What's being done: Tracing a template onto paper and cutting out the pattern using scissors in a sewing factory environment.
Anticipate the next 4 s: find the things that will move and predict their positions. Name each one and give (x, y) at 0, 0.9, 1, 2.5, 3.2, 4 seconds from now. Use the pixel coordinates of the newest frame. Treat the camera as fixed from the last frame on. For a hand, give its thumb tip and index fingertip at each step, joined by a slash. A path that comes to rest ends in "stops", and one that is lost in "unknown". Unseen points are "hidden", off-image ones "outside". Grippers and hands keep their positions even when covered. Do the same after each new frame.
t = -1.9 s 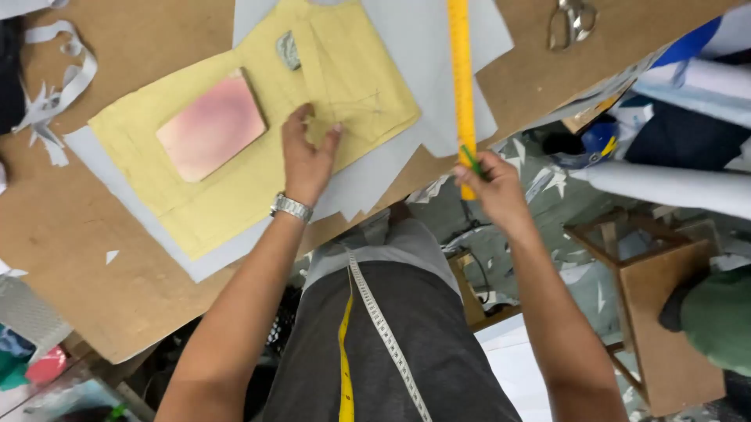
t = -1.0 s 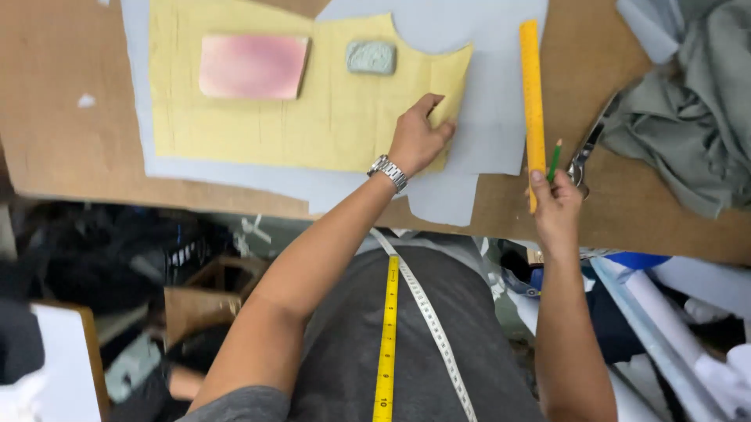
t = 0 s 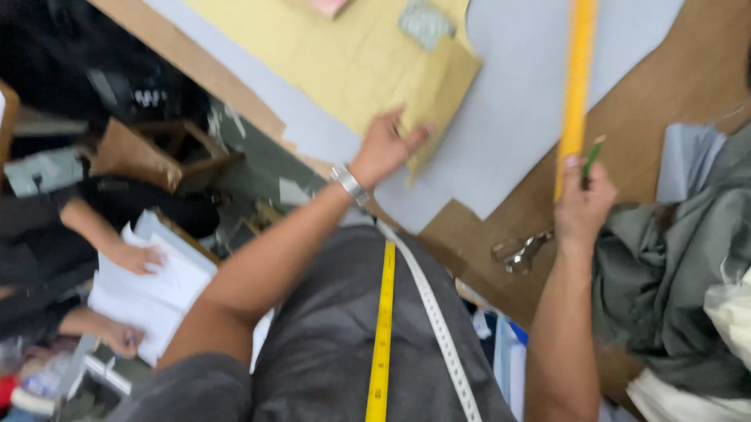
yellow ruler: (576, 88) (578, 148) (527, 114) outside outside outside
green pencil: (591, 159) (560, 224) (519, 205) outside outside outside
yellow paper template: (346, 53) (376, 62) (371, 34) stops
left hand: (430, 127)/(429, 117) (423, 167)/(426, 137) (380, 127)/(373, 90) outside outside outside
right hand: (575, 156)/(569, 171) (530, 224)/(533, 216) (500, 214)/(504, 208) (230, 9)/outside outside outside

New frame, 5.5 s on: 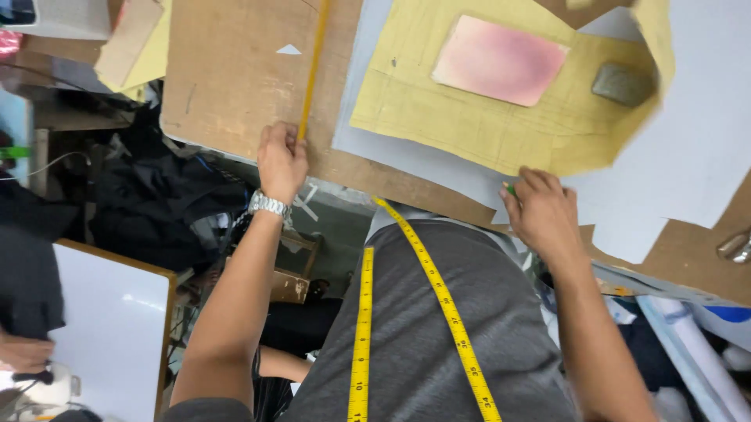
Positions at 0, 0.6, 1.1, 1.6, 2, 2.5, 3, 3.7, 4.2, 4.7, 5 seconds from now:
yellow ruler: (315, 64) (301, 38) stops
green pencil: (512, 191) (724, 205) outside (632, 192) (493, 130) (449, 110) (446, 137) (441, 115) (488, 190) (501, 166) (455, 103)
yellow paper template: (534, 117) (561, 113) (629, 110) (578, 79) (580, 76) (566, 69) (560, 74) (575, 63) (528, 72) (529, 77) (557, 67)
left hand: (301, 140)/(295, 134) (505, 108)/(528, 77) (563, 153)/(592, 125) (518, 120)/(529, 100) (489, 72)/(485, 61) (401, 72)/(413, 70) (392, 92)/(397, 88) (424, 41)/(424, 38) (465, 136)/(471, 91) (417, 114)/(427, 98) (420, 45)/(418, 53)
right hand: (503, 194)/(513, 194) (682, 184)/(747, 197) outside (629, 197)/(623, 181) (504, 141)/(497, 131) (469, 122)/(468, 119) (470, 146)/(455, 133) (461, 130)/(456, 128) (496, 204)/(497, 199) (511, 179)/(507, 169) (475, 120)/(470, 115)

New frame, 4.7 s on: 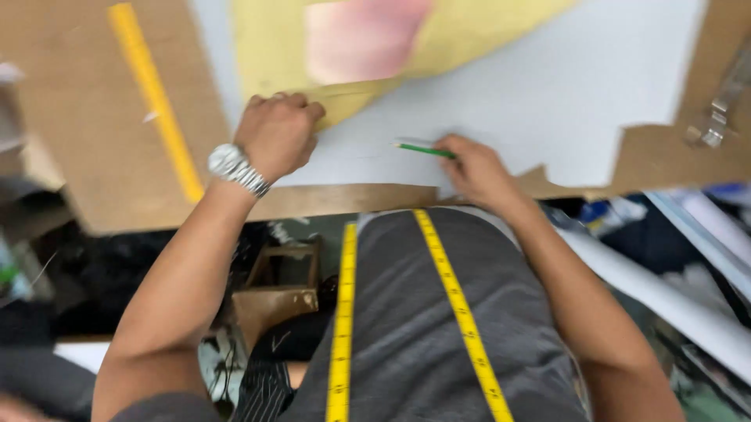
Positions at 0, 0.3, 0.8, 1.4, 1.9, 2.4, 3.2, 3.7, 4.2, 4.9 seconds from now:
green pencil: (425, 150) (350, 106) (326, 95) (456, 97) (459, 77) (522, 60) (616, 30) outside (601, 179) (684, 26)
yellow paper template: (411, 53) (429, 38) (401, 61) (401, 61) (401, 61) (401, 61) (401, 61) (401, 61) (438, 30) (474, 7)
left hand: (312, 138)/(316, 116) (276, 73)/(280, 81) (298, 137)/(292, 122) (384, 134)/(382, 117) (408, 114)/(417, 83) (503, 122)/(495, 87) (558, 121)/(552, 83) (564, 117)/(558, 75) outside (425, 49)/(414, 6)
right hand: (439, 160)/(432, 151) (376, 118)/(371, 111) (354, 101)/(357, 103) (481, 104)/(475, 96) (508, 95)/(494, 92) (554, 59)/(548, 59) (653, 22)/(640, 21) outside (604, 186)/(602, 189) (672, 35)/(679, 40)

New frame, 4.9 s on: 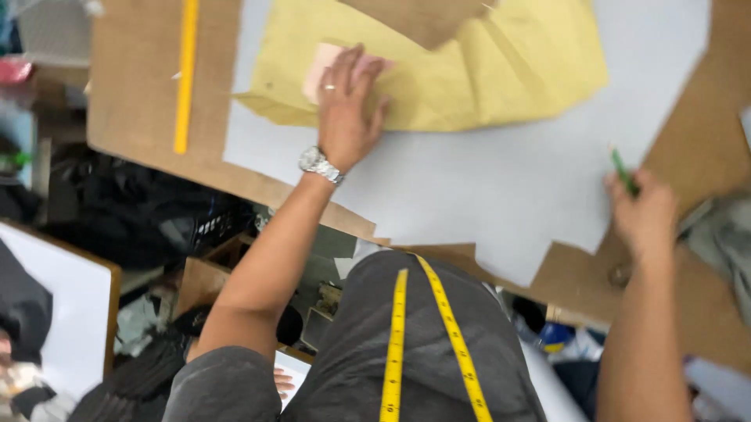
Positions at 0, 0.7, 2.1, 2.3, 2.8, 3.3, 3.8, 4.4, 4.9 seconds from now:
yellow ruler: (187, 64) (171, 108) (586, 186) (586, 186) (588, 189) (573, 208) (577, 210) (577, 211) (578, 218)
green pencil: (623, 173) (549, 251) (616, 162) (609, 157) (642, 230) (572, 264) (643, 197) (634, 136) (701, 186)
yellow paper template: (428, 82) (392, 101) stops
left hand: (385, 99)/(381, 63) (226, 79)/(217, 68) (574, 202)/(580, 147) (573, 201)/(580, 146) (578, 204)/(580, 152) (506, 227)/(497, 196) (570, 215)/(569, 166) (568, 217)/(571, 166) (575, 218)/(576, 171)
right hand: (611, 177)/(618, 184) (540, 251)/(542, 256) (624, 182)/(623, 169) (615, 172)/(614, 161) (659, 248)/(655, 238) (569, 275)/(586, 253) (657, 217)/(650, 202) (641, 130)/(631, 133) (687, 184)/(680, 199)

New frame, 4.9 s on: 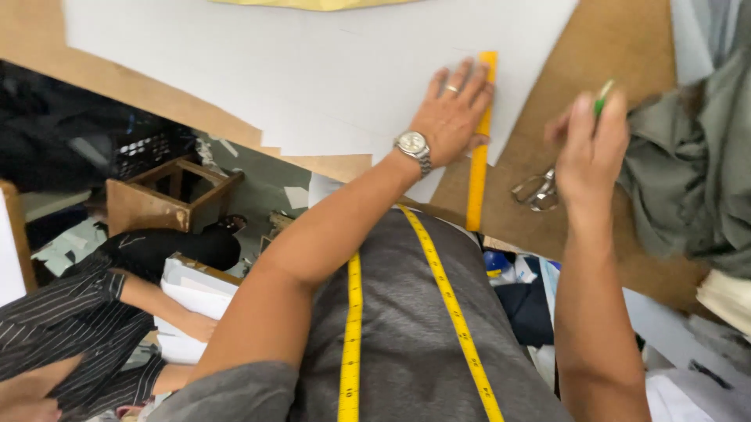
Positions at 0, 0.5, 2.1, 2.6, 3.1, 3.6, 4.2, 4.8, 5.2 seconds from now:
yellow ruler: (481, 141) (466, 128) outside outside (488, 34) (570, 144) (565, 129) (560, 113) (554, 34)
green pencil: (602, 100) (495, 192) hidden hidden hidden (577, 159) hidden hidden hidden
yellow paper template: (317, 4) (317, 4) outside outside (481, 8) (664, 84) hidden hidden hidden
left hand: (488, 143)/(491, 85) outside outside outside unknown
right hand: (586, 97)/(581, 117) (475, 196)/(485, 193) outside outside unknown

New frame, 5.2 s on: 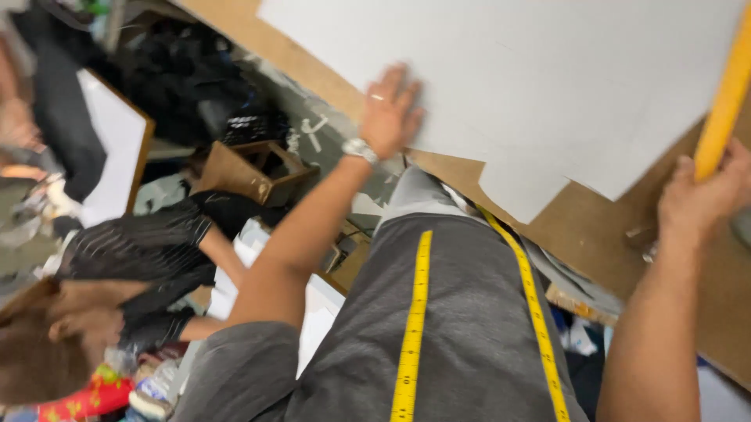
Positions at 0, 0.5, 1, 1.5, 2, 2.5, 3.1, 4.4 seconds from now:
yellow ruler: (730, 88) (694, 97) stops
left hand: (424, 112)/(421, 82) (389, 59)/(402, 17) (395, 41)/(410, 0) (389, 47)/(403, 9) (392, 39)/outside (392, 47)/(404, 3) (391, 32)/outside outside
right hand: (684, 158)/(731, 140) (565, 208)/(605, 203) (597, 197)/(609, 208) (595, 209)/(608, 216) (599, 205)/(610, 211) (601, 194)/(611, 205) (596, 198)/(606, 211) (591, 206)/(623, 206)

